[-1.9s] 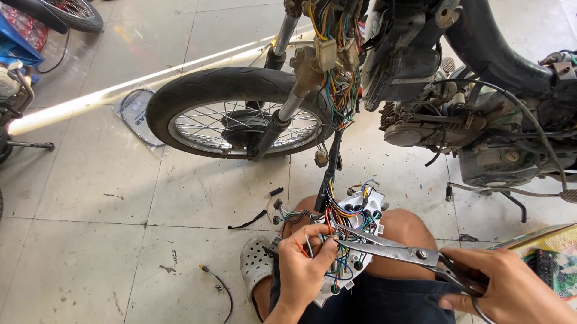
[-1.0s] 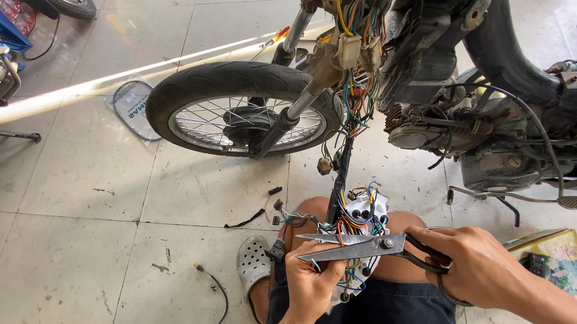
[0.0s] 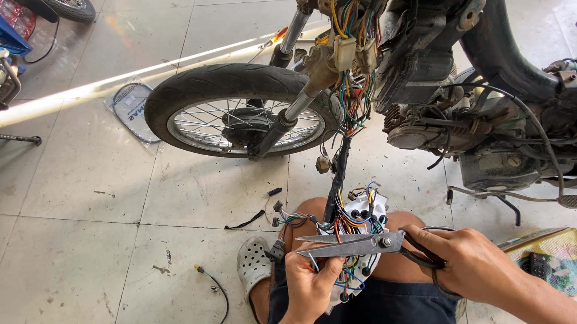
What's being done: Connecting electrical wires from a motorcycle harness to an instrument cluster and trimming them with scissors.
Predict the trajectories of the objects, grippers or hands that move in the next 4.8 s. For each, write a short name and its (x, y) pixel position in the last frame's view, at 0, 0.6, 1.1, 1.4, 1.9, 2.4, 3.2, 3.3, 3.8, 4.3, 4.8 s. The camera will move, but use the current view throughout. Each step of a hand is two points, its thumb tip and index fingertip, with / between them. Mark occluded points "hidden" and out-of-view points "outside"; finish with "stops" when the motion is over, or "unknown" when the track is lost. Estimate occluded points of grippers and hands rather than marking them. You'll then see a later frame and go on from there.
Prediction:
red-orange harness wire: (338, 236) (339, 236) (339, 237) (337, 234) (344, 234) (321, 274) (333, 257) (338, 260) (338, 260) (341, 252) (340, 244)
left hand: (340, 252)/(346, 256) (343, 253)/(348, 253) (341, 252)/(344, 248) (341, 251)/(342, 248) (350, 249)/(349, 249) (357, 295)/(338, 284) (322, 265)/(336, 256) (328, 267)/(339, 256) (337, 273)/(343, 263) (334, 259)/(340, 252) (333, 255)/(341, 243)
right hand: (413, 257)/(401, 230) (451, 262)/(413, 234) (430, 275)/(412, 244) (439, 280)/(417, 250) unknown

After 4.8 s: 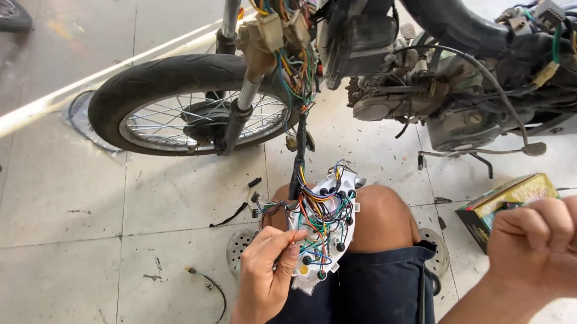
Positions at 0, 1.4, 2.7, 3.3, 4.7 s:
left hand: (296, 244)/(305, 230) (296, 252)/(300, 241) (300, 232)/(301, 230) (308, 232)/(313, 228) (307, 239)/(311, 236)
right hand: outside (375, 308)/(361, 303) (314, 237)/(311, 235) (316, 238)/(313, 233) (298, 220)/(275, 218)

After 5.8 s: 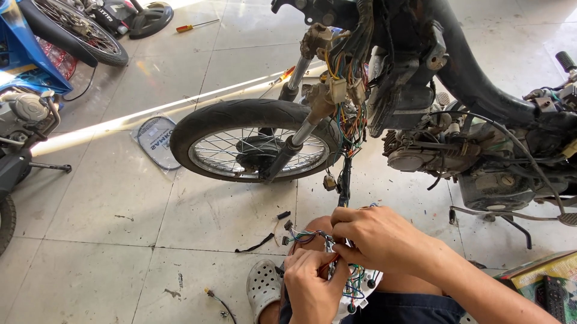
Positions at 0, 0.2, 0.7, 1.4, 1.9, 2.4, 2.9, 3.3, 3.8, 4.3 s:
left hand: (340, 258)/(336, 265) (340, 253)/(332, 255) (340, 251)/(331, 246) (343, 254)/(341, 246) (340, 254)/(341, 246) (339, 257)/(339, 251) (339, 257)/(337, 260) (336, 260)/(336, 266) (343, 257)/(338, 266) (339, 252)/(335, 251)
right hand: (337, 244)/(350, 244) (338, 240)/(333, 234) (339, 242)/(336, 241) (347, 242)/(342, 236) (341, 261)/(339, 246) (348, 260)/(337, 251) (340, 258)/(336, 252) (341, 254)/(309, 228) (335, 238)/(337, 241) (341, 243)/(310, 223)

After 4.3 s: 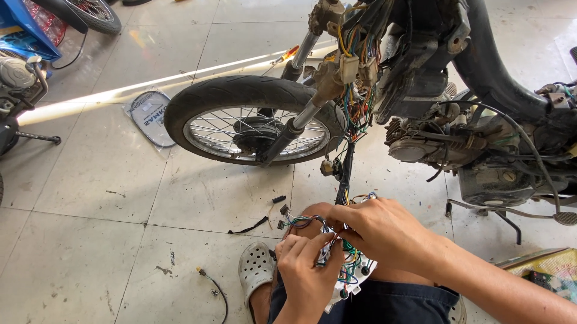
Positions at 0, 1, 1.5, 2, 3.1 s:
red-orange harness wire: (337, 239) (263, 250) (293, 245) (318, 254) (325, 222)
white instrument cluster with coloured wires: (353, 263) (323, 277) (343, 273) stops
left hand: (337, 239)/(333, 238) (266, 256)/(260, 252) (295, 253)/(293, 248) (321, 259)/(325, 249) (307, 241)/(317, 228)
right hand: (340, 230)/(308, 209) (397, 312)/(365, 289) (387, 188)/(388, 177) (327, 262)/(322, 256) (333, 251)/(341, 247)

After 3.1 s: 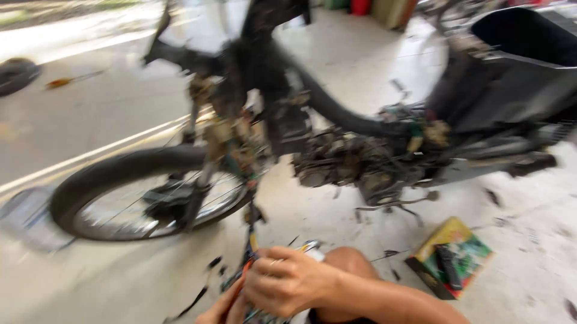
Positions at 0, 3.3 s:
left hand: (239, 296)/(247, 279) (258, 301)/(256, 297)
right hand: (245, 295)/(257, 289) (262, 295)/(238, 309)

